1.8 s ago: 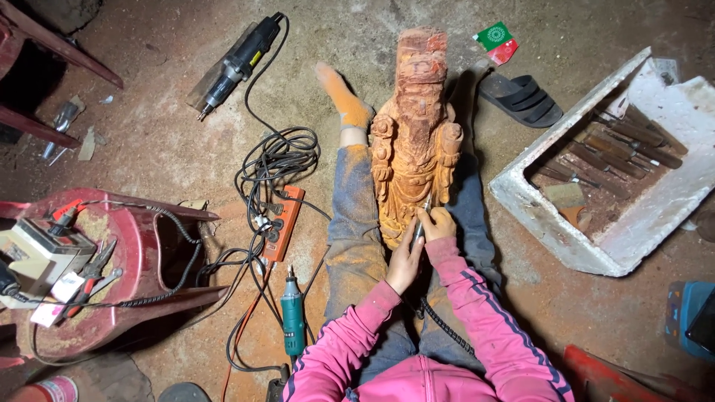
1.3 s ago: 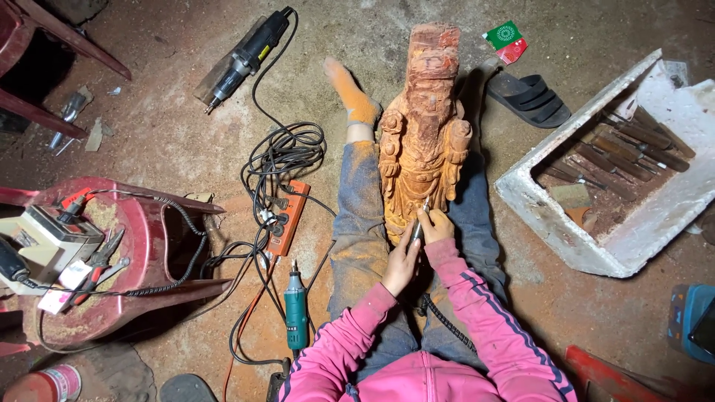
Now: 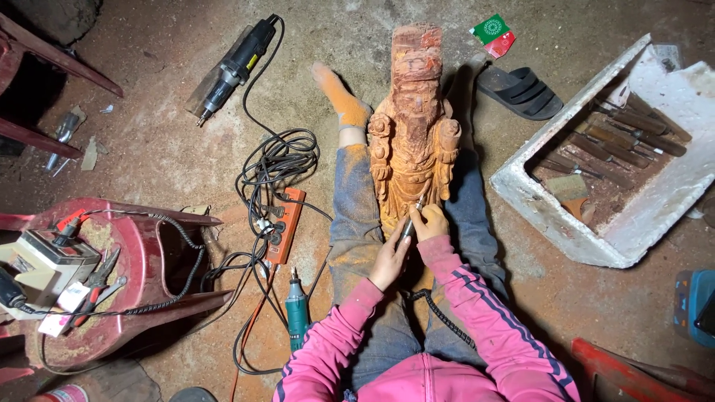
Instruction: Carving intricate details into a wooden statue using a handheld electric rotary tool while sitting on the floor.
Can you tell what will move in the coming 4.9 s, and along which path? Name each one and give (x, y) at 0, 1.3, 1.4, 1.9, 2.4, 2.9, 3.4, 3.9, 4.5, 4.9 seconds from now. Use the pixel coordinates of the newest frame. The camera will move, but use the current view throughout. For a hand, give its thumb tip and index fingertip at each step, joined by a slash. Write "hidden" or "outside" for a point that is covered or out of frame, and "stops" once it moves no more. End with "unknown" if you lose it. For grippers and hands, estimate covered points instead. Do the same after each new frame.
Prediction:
pen-style rotary carving tool with coiled cord: (409, 223) (420, 229) (419, 229) (417, 229) (417, 234) (417, 239) (418, 250) (419, 256) (418, 252) (412, 263)
left hand: (410, 238)/(407, 215) (424, 235)/(418, 216) (424, 236)/(417, 217) (420, 234)/(415, 213) (422, 239)/(417, 220) (425, 249)/(418, 228) (421, 262)/(415, 240) (422, 273)/(412, 249) (421, 268)/(411, 247) (416, 283)/(407, 263)
right hand: (409, 209)/(420, 226) (420, 209)/(429, 224) (419, 210)/(429, 224) (418, 208)/(425, 224) (419, 213)/(425, 228) (418, 218)/(425, 231) (418, 230)/(425, 243) (417, 237)/(427, 248) (415, 233)/(427, 243) (408, 246)/(420, 257)

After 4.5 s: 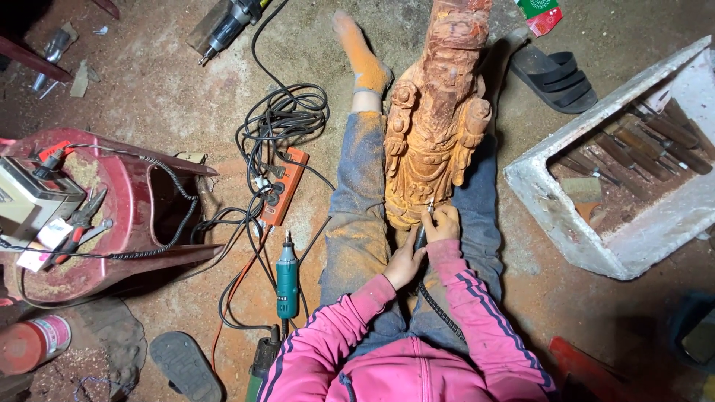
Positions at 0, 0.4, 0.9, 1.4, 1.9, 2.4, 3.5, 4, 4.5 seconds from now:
pen-style rotary carving tool with coiled cord: (422, 232) (415, 242) (391, 246) (385, 233) (386, 208) (388, 242) (415, 274) (421, 263) (403, 248)
left hand: (424, 248)/(416, 226) (417, 263)/(409, 241) (392, 260)/(387, 242) (382, 244)/(378, 223) (376, 217)/(377, 197) (383, 254)/(381, 234) (414, 291)/(413, 269) (426, 278)/(419, 252) (403, 259)/(407, 242)
right hand: (422, 212)/(432, 224) (413, 224)/(423, 237) (385, 233)/(397, 246) (379, 214)/(387, 228) (385, 188)/(388, 200) (386, 225)/(390, 232) (415, 262)/(413, 269) (420, 243)/(417, 245) (416, 236)/(403, 237)

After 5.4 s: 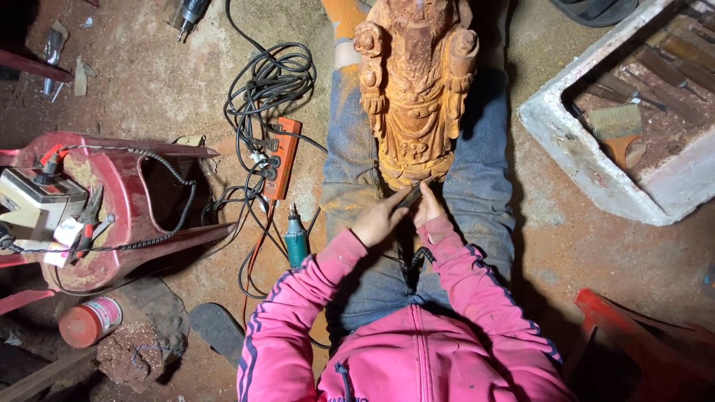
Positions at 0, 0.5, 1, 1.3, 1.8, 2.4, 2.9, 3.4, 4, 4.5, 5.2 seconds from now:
pen-style rotary carving tool with coiled cord: (410, 197) (412, 209) (405, 208) (409, 209) (400, 209) (394, 212) (403, 212) (402, 224) (403, 225) (399, 217) (395, 210)
left hand: (407, 212)/(410, 192) (414, 222)/(406, 197) (408, 221)/(398, 197) (412, 222)/(404, 200) (402, 224)/(391, 201) (396, 224)/(382, 201) (406, 230)/(392, 205) (409, 239)/(393, 217) (406, 237)/(398, 223) (400, 229)/(395, 206) (394, 224)/(391, 201)
right hand: (423, 179)/(416, 181) (413, 187)/(411, 191) (407, 188)/(402, 195) (411, 184)/(405, 192) (399, 190)/(402, 201) (392, 195)/(400, 207) (397, 198)/(409, 210) (392, 208)/(402, 214) (396, 208)/(409, 220) (399, 199)/(404, 202) (393, 191)/(398, 193)

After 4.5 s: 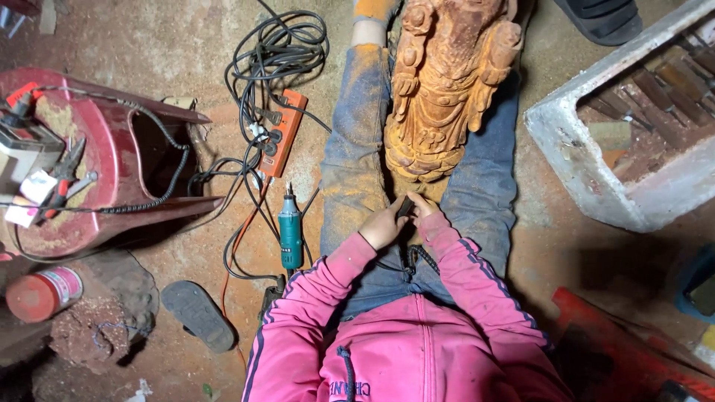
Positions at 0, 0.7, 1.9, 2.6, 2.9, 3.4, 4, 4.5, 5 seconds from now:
pen-style rotary carving tool with coiled cord: (404, 208) (403, 201) (401, 210) (417, 199) (437, 145) (435, 136) (441, 132) (447, 130) (451, 131)
left hand: (409, 220)/(405, 197) (404, 214)/(401, 192) (404, 226)/(400, 201) (421, 214)/(417, 185) (444, 162)/(443, 126) (435, 154)/(438, 122) (441, 150)/(443, 118) (447, 148)/(449, 115) (454, 147)/(454, 114)
right hand: (405, 190)/(407, 193) (402, 182)/(404, 184) (401, 191)/(397, 192) (416, 177)/(421, 190) (438, 122)/(438, 140) (435, 116)/(433, 130) (440, 114)/(441, 136) (446, 111)/(447, 135) (450, 109)/(449, 132)

